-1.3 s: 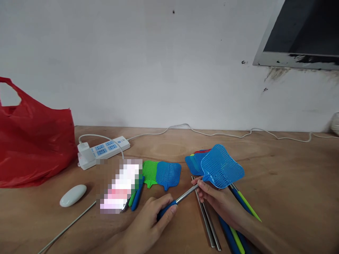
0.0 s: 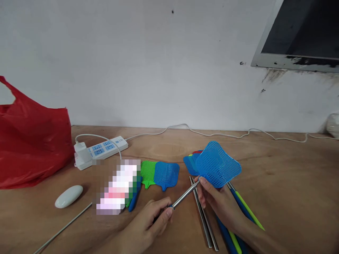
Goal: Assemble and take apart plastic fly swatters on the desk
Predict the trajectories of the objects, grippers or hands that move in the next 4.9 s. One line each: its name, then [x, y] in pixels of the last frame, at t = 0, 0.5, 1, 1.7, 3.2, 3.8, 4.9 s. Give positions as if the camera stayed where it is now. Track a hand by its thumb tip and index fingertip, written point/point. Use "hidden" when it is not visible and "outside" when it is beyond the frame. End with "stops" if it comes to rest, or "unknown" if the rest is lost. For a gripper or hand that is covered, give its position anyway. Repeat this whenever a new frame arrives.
blue swatter head: [218, 164] [211, 170] [203, 179] [194, 183] [170, 176] stops
telescopic metal rod: [185, 195] [182, 199] [174, 205] [167, 209] [164, 216] [181, 187] [211, 177]
blue handle grip: [160, 215] [158, 215] [136, 244] [133, 249] [161, 250] [212, 228] [182, 208]
left hand: [175, 207]/[169, 224] [178, 207]/[167, 226] [177, 203]/[167, 220] [177, 204]/[168, 221] [173, 192]/[169, 206] [167, 184]/[172, 188] [182, 212]/[175, 222]
right hand: [201, 178]/[195, 181] [200, 180]/[199, 189] [207, 175]/[210, 179] [204, 174]/[215, 188] [194, 184]/[191, 190] [188, 202]/[190, 204] [206, 178]/[205, 181]

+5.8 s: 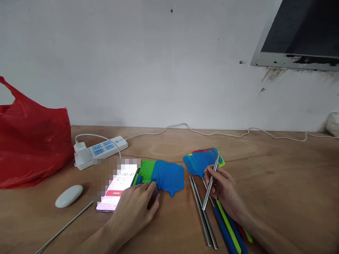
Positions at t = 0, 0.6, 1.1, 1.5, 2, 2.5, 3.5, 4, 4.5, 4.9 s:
telescopic metal rod: [211, 181] [209, 185] [211, 190] [213, 198] [214, 202] [204, 202] [208, 211] stops
blue handle grip: [154, 193] [149, 190] [145, 188] [142, 186] stops
blue swatter head: [198, 164] [198, 164] [198, 164] [198, 164] [198, 164] [198, 164] [198, 164] [198, 164] [198, 154] [202, 152]
telescopic metal rod: [211, 200] [211, 200] [211, 200] [211, 200] [211, 200] [211, 200] [211, 200] [211, 197] [211, 188] [214, 184]
blue handle grip: [225, 231] [225, 231] [225, 231] [225, 231] [225, 231] [225, 231] [225, 231] [225, 231] [228, 226] [232, 226]
left hand: [156, 194]/[154, 199] [146, 192]/[152, 189] [156, 194]/[159, 197] [169, 214]/[177, 197] [172, 217]/[177, 192] [170, 214]/[176, 189] [170, 214]/[179, 190] [170, 214]/[179, 190] [170, 215]/[179, 191] [170, 214]/[177, 193]
right hand: [208, 168]/[207, 174] [204, 169]/[206, 177] [204, 170]/[205, 159] [200, 174]/[201, 161] [199, 174]/[198, 163] [200, 172]/[196, 163] [206, 178]/[208, 181] [206, 183]/[209, 189] [205, 177]/[208, 183] [207, 167]/[206, 177]

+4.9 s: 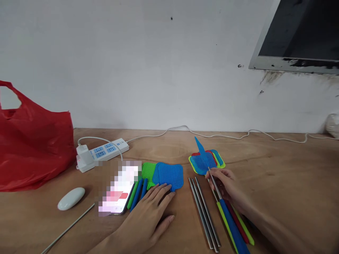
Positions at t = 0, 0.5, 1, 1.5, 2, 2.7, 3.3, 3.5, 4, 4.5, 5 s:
blue swatter head: [202, 154] [189, 162] [173, 181] [172, 186] [169, 184] [177, 201] [173, 181] [163, 172] [150, 167] [158, 170] [156, 170]
telescopic metal rod: [215, 185] [217, 191] [219, 211] [215, 215] [219, 197] [217, 198] [215, 199] [217, 194] [218, 194] [218, 195] [220, 193]
blue handle grip: [233, 227] [255, 231] [264, 243] [258, 246] [260, 238] [253, 236] [247, 239] [243, 235] [241, 235] [244, 231] [245, 225]
left hand: [172, 216]/[179, 195] [168, 206]/[176, 188] [161, 185]/[163, 177] [163, 178]/[159, 189] [158, 174]/[155, 186] [168, 188]/[165, 193] [168, 192]/[169, 190] [159, 179]/[160, 176] [147, 174]/[148, 166] [153, 179]/[155, 168] [163, 192]/[166, 178]
right hand: [208, 169]/[207, 179] [202, 175]/[202, 188] [198, 196]/[207, 214] [192, 199]/[204, 218] [202, 175]/[208, 194] [198, 186]/[190, 185] [196, 185]/[185, 185] [199, 179]/[190, 182] [199, 178]/[193, 187] [200, 178]/[195, 189] [203, 174]/[198, 192]

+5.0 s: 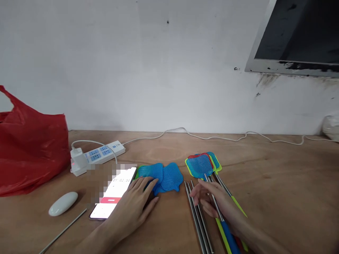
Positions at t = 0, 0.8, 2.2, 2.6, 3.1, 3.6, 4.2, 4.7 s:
telescopic metal rod: [213, 198] [217, 192] [203, 187] [198, 189] [198, 189] [210, 185] [206, 192] [205, 193]
blue handle grip: [230, 238] [216, 237] [172, 210] [168, 215] [168, 214] [164, 223] [144, 204] [142, 200]
left hand: [158, 197]/[161, 182] [164, 208]/[170, 186] [171, 218]/[173, 211] [169, 219]/[167, 223] [167, 216]/[163, 234] [165, 224]/[159, 233] [147, 199]/[142, 204] [140, 200]/[142, 204]
right hand: [198, 179]/[193, 197] [211, 169]/[205, 189] [200, 180]/[197, 189] [194, 190]/[190, 193] [196, 189]/[194, 191] [214, 171]/[212, 177] [207, 173]/[207, 181] [205, 174]/[205, 183]

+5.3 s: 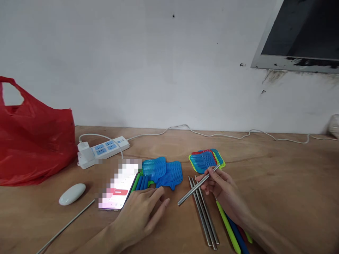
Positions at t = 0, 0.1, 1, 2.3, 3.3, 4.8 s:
telescopic metal rod: [199, 186] [194, 187] [186, 195] [189, 186] [184, 186] [176, 193]
left hand: [165, 200]/[162, 207] [168, 204]/[166, 212] [171, 209]/[167, 217] [167, 203]/[163, 218] [167, 204]/[166, 217] [171, 204]/[156, 221]
right hand: [209, 168]/[205, 175] [205, 173]/[200, 178] [196, 187]/[195, 188] [212, 168]/[208, 167] [203, 179]/[200, 171] [210, 172]/[207, 175]

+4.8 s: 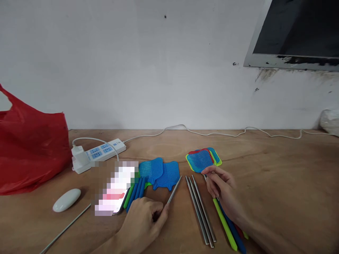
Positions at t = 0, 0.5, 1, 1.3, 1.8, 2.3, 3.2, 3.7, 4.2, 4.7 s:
telescopic metal rod: [173, 194] [185, 216] [197, 226] [197, 224] [198, 222] [196, 224] stops
left hand: [168, 205]/[153, 223] [171, 221]/[177, 226] [164, 211]/[168, 218] [165, 212]/[168, 221] [164, 213]/[166, 222] [163, 212]/[167, 220] [165, 212]/[166, 222] [165, 212]/[165, 222] stops
right hand: [206, 171]/[203, 175] [203, 173]/[199, 178] [187, 206]/[190, 190] [188, 200]/[186, 181] [184, 187]/[184, 180] [181, 182]/[183, 179] [182, 181]/[182, 179] [183, 181]/[181, 180] [183, 180]/[181, 180] [180, 180]/[185, 181]

